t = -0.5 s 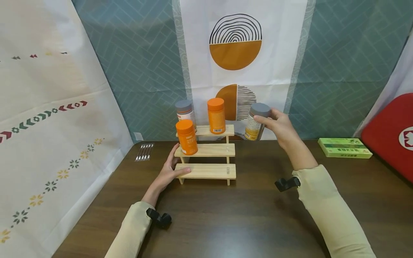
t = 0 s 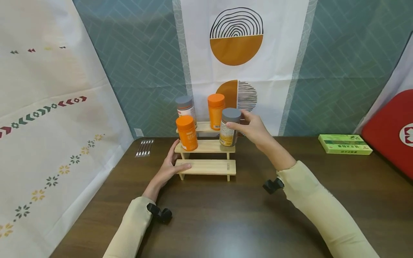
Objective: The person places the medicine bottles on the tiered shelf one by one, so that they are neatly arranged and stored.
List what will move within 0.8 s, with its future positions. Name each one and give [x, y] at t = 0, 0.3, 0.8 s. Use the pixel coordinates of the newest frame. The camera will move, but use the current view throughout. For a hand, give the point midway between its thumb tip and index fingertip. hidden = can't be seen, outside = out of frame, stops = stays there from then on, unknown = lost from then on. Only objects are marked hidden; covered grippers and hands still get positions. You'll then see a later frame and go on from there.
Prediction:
gray-capped medicine bottle with yellow and white label: [229, 127] [219, 131] hidden
right hand: [228, 117] [217, 122] unknown

